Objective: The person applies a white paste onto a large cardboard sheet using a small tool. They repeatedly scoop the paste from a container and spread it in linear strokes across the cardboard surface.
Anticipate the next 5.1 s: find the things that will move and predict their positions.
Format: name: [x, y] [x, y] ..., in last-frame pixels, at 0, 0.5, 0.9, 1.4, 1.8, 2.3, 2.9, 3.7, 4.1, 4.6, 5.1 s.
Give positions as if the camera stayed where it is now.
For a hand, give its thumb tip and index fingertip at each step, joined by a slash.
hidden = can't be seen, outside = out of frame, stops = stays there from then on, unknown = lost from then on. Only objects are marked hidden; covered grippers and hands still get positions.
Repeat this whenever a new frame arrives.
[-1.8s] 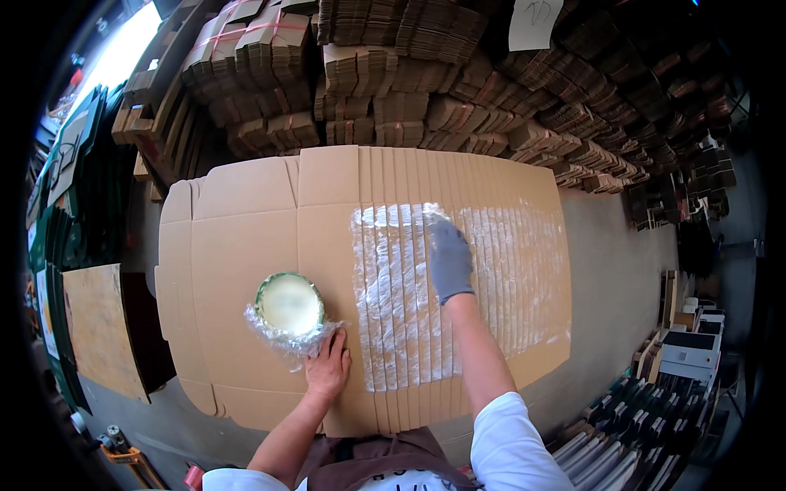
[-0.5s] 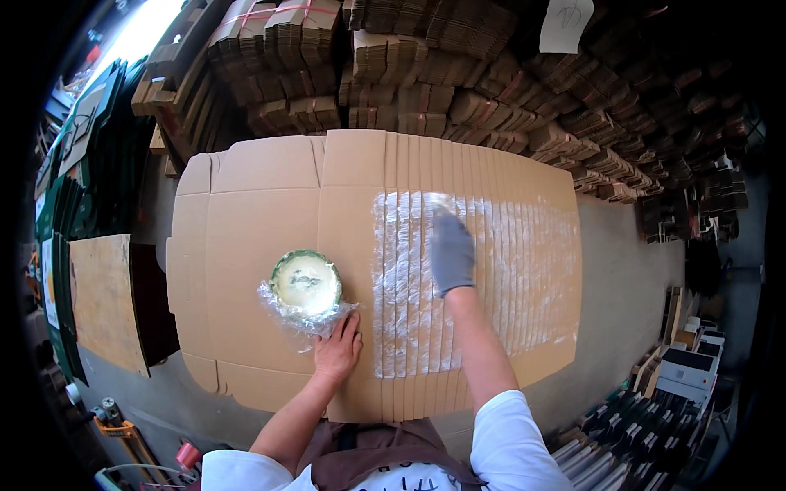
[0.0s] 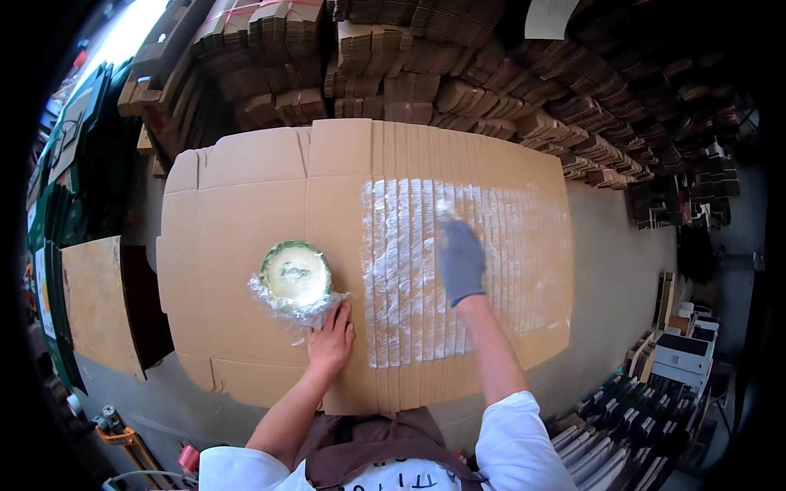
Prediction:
small glue brush: [447, 214] [476, 219] [461, 227] [460, 260] [476, 265] [400, 259] [413, 221] [387, 253] [375, 274] [416, 257] [397, 307]
right hand: [438, 242]/[433, 228] [464, 244]/[464, 231] [475, 233]/[476, 227] [466, 274]/[467, 265] [471, 291]/[472, 281] [419, 279]/[415, 271] [420, 237]/[422, 227] [392, 260]/[395, 256] [385, 282]/[388, 275] [409, 283]/[410, 275] [401, 334]/[400, 321]

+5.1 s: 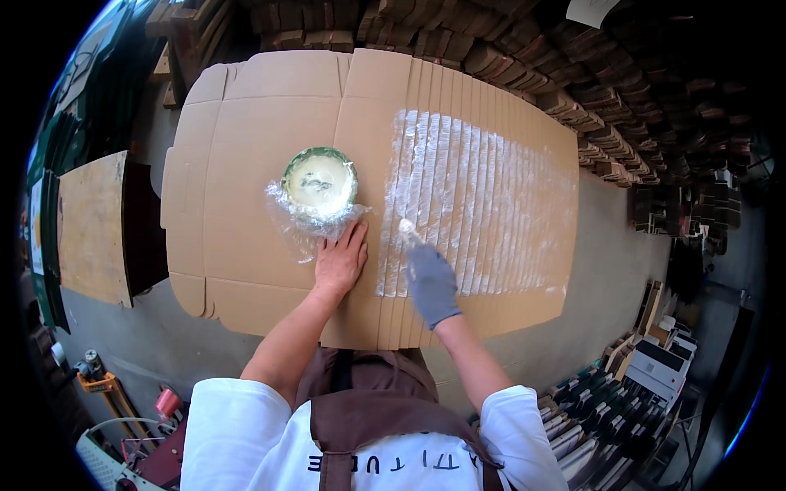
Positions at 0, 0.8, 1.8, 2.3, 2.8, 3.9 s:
small glue brush: [411, 234] [426, 214] [476, 194] [472, 205] [459, 253] [437, 248]
right hand: [413, 263]/[413, 249] [435, 238]/[432, 226] [468, 219]/[467, 210] [464, 225]/[468, 216] [459, 269]/[462, 260] [434, 274]/[436, 264]

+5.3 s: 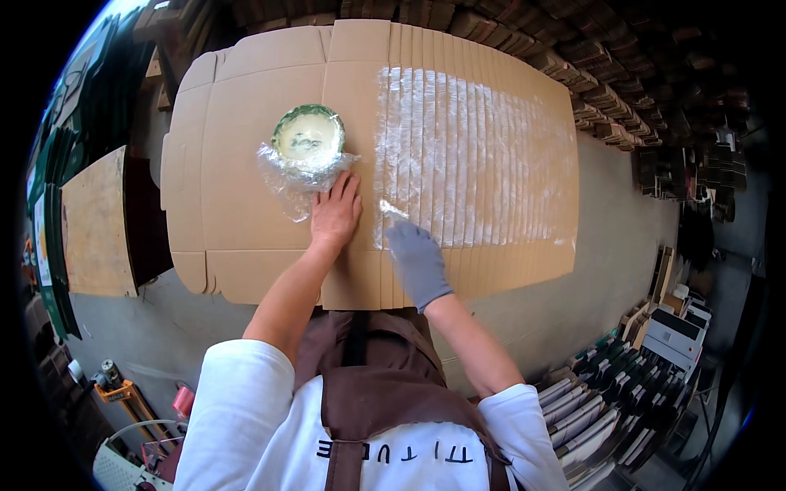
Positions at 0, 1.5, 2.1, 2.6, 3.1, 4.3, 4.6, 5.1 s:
small glue brush: [394, 214] [495, 216] [524, 178] [478, 123] [427, 89] [407, 77] [427, 81] [416, 79]
right hand: [409, 235]/[406, 225] [486, 237]/[486, 227] [519, 193]/[519, 190] [490, 126]/[485, 121] [437, 86]/[434, 85] [426, 65]/[421, 67] [433, 79]/[432, 80] [417, 92]/[418, 87]

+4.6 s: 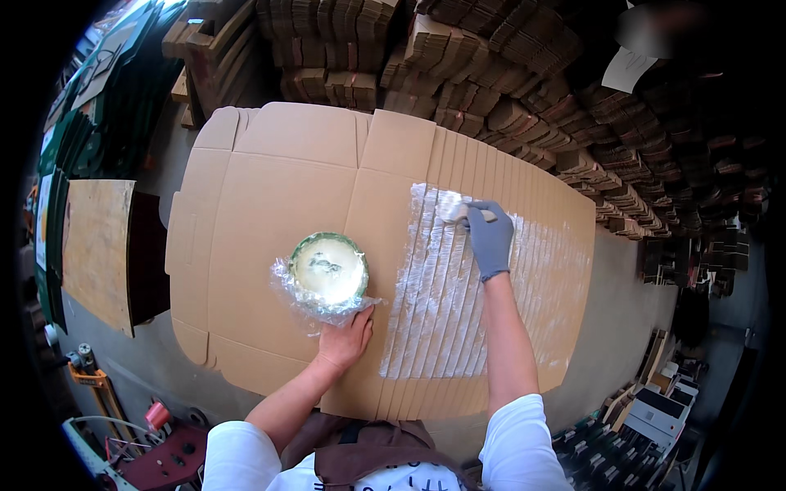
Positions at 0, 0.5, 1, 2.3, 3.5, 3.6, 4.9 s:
small glue brush: [462, 211] [451, 214] [437, 206] [522, 227] [584, 248] [575, 244] [581, 268]
right hand: [469, 210]/[467, 210] [450, 230]/[452, 223] [440, 238]/[436, 221] [525, 249]/[524, 241] [578, 260]/[579, 248] [575, 259]/[576, 246] [580, 280]/[579, 272]

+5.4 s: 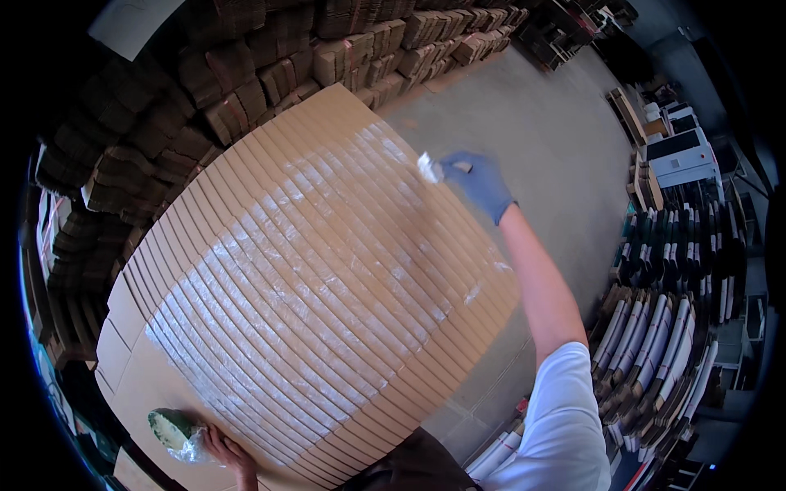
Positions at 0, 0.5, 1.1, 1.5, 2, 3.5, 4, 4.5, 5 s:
small glue brush: [440, 169] [496, 229] [390, 328] [296, 395] [292, 407] [322, 417] [412, 346] [473, 285] [483, 276]
left hand: [226, 440]/[209, 426] [223, 437]/[207, 423] [240, 414]/[224, 399] [244, 408]/[228, 393] [246, 407]/[230, 391] [229, 423]/[214, 408] stops
right hand: [449, 168]/[442, 165] [504, 233]/[502, 227] [405, 339]/[403, 325] [321, 415]/[317, 389] [324, 428]/[319, 409] [330, 422]/[328, 417] [426, 349]/[426, 345] [480, 297]/[482, 290] [476, 291]/[476, 281]

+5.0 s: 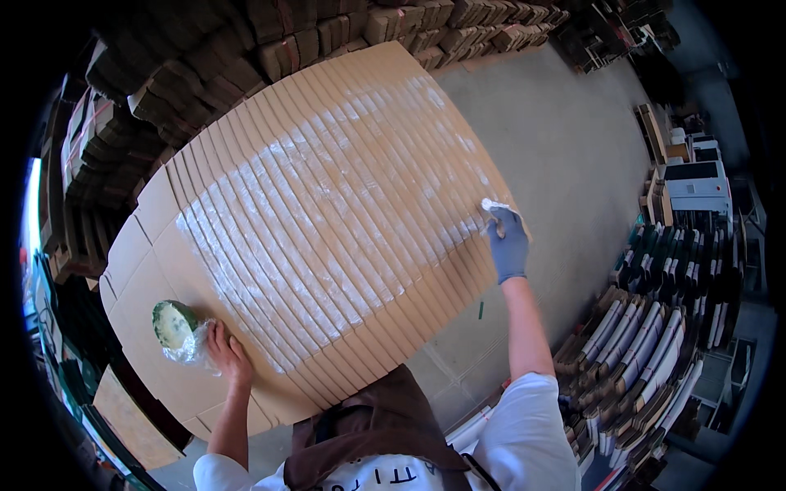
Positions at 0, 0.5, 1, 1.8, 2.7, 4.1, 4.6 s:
small glue brush: [495, 210] [389, 201] [354, 173] [271, 170] [257, 179] [240, 286] [232, 264]
left hand: [230, 338]/[218, 322] [236, 341]/[223, 325] [245, 336]/[231, 320] [254, 337]/[240, 320] [251, 339]/[237, 321] [251, 333]/[238, 316] [252, 331]/[238, 313]
right hand: [488, 223]/[489, 213] [403, 227]/[395, 217] [355, 166]/[356, 171] [274, 180]/[271, 174] [290, 181]/[274, 173] [259, 299]/[246, 291] [252, 282]/[240, 275]

